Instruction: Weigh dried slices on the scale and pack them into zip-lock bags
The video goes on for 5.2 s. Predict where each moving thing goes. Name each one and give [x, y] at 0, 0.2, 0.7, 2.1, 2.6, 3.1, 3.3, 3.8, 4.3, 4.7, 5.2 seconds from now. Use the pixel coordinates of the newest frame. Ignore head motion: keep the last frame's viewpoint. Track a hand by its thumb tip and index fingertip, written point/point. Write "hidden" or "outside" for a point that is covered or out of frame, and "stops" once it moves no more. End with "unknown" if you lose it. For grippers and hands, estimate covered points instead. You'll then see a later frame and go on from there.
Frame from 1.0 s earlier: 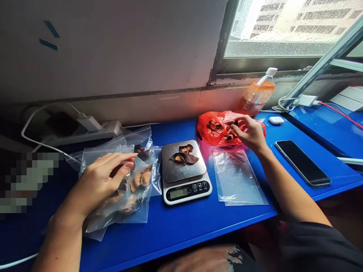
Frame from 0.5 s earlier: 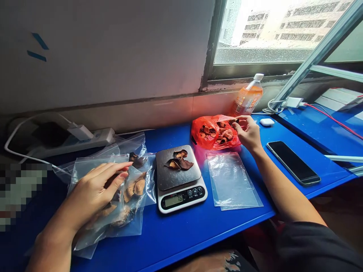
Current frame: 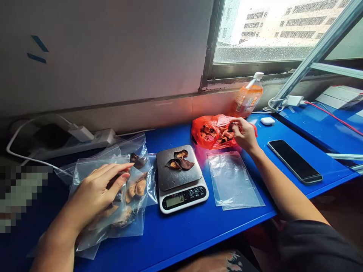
dried slice with pale underside: hidden hidden hidden hidden hidden hidden hidden hidden [246, 139] [195, 165] [187, 158]
left hand: [126, 174]/[134, 166] [125, 175]/[134, 167] [126, 175]/[135, 167] [130, 175]/[136, 169] [131, 175]/[137, 169] [131, 177]/[137, 169] [131, 177]/[137, 169] [133, 176]/[138, 168] stops
right hand: [233, 126]/[229, 124] [229, 129]/[225, 129] [223, 136]/[214, 134] unknown

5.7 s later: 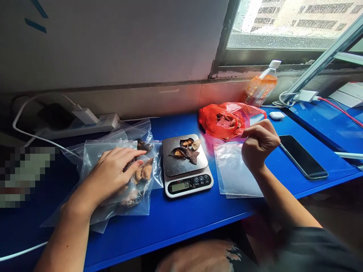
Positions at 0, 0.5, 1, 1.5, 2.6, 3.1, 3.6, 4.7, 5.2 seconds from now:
clear zip-lock bag with red seal: [235, 171] [235, 171] [235, 171] [235, 171] [235, 165] [235, 182] [152, 231] [154, 212] [146, 227]
left hand: [142, 160]/[145, 154] [141, 161]/[145, 154] [140, 161]/[145, 154] [139, 159]/[144, 152] [137, 160]/[144, 153] [148, 167]/[161, 157] [173, 165]/[174, 162] [149, 190]/[152, 197] [138, 209]/[127, 218]
right hand: [251, 137]/[241, 137] [242, 138]/[234, 140] [225, 148]/[219, 147] [228, 146]/[226, 146] [226, 143]/[223, 141] [232, 151]/[232, 154] [182, 163]/[188, 167] [174, 196]/[173, 197] [182, 211]/[181, 214]

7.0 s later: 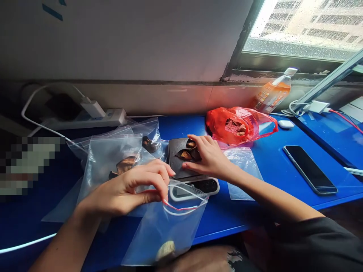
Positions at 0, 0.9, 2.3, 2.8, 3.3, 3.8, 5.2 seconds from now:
clear zip-lock bag with red seal: [167, 225] [165, 220] [168, 196] [179, 210] [178, 210] [119, 182] [120, 169]
bunch of dark brown dried slices: [189, 151] [191, 156] [170, 204] [188, 215] [190, 216] [118, 194] [126, 178]
dried slice with pale underside: [166, 250] [167, 246] [167, 224] [183, 237] [187, 238] [121, 210] [119, 190]
left hand: [164, 194]/[164, 207] [163, 184]/[164, 191] [162, 157]/[162, 157] [172, 167]/[173, 161] [163, 176]/[163, 176] [68, 161]/[52, 146] unknown
right hand: [185, 163]/[188, 137] [188, 154]/[193, 164] [196, 170]/[199, 175] [183, 171]/[174, 161] [184, 174]/[176, 167] [249, 151]/[251, 148] unknown

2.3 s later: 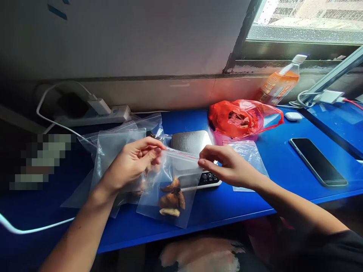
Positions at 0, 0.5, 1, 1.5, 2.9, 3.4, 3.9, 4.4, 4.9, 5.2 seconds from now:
clear zip-lock bag with red seal: [170, 187] [181, 201] [180, 201] [123, 175] [125, 162] stops
bunch of dark brown dried slices: [172, 194] [189, 205] [190, 205] [123, 185] [131, 170] stops
dried slice with pale underside: [170, 212] [185, 223] [189, 223] [126, 199] [124, 181] stops
bunch of tan dried slices: hidden hidden hidden hidden hidden hidden hidden hidden [210, 155] [190, 155]
left hand: [163, 150]/[163, 150] [173, 160]/[174, 154] [164, 167]/[164, 166] [76, 152]/[61, 139] unknown
right hand: [196, 162]/[200, 167] [184, 163]/[175, 154] [184, 165]/[176, 158] [250, 143]/[252, 140] unknown

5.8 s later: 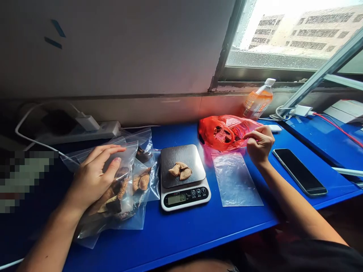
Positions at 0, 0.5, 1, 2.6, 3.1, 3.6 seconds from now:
small brown dried slice: hidden hidden [239, 133] [190, 157] stops
left hand: [117, 158]/[124, 151] [118, 157]/[125, 152] [118, 158]/[126, 153] [120, 159]/[127, 153] [119, 161]/[128, 154] [121, 164]/[129, 157]
right hand: [250, 138]/[243, 140] [235, 137]/[232, 132] [240, 134]/[238, 129] [242, 136]/[236, 133] unknown

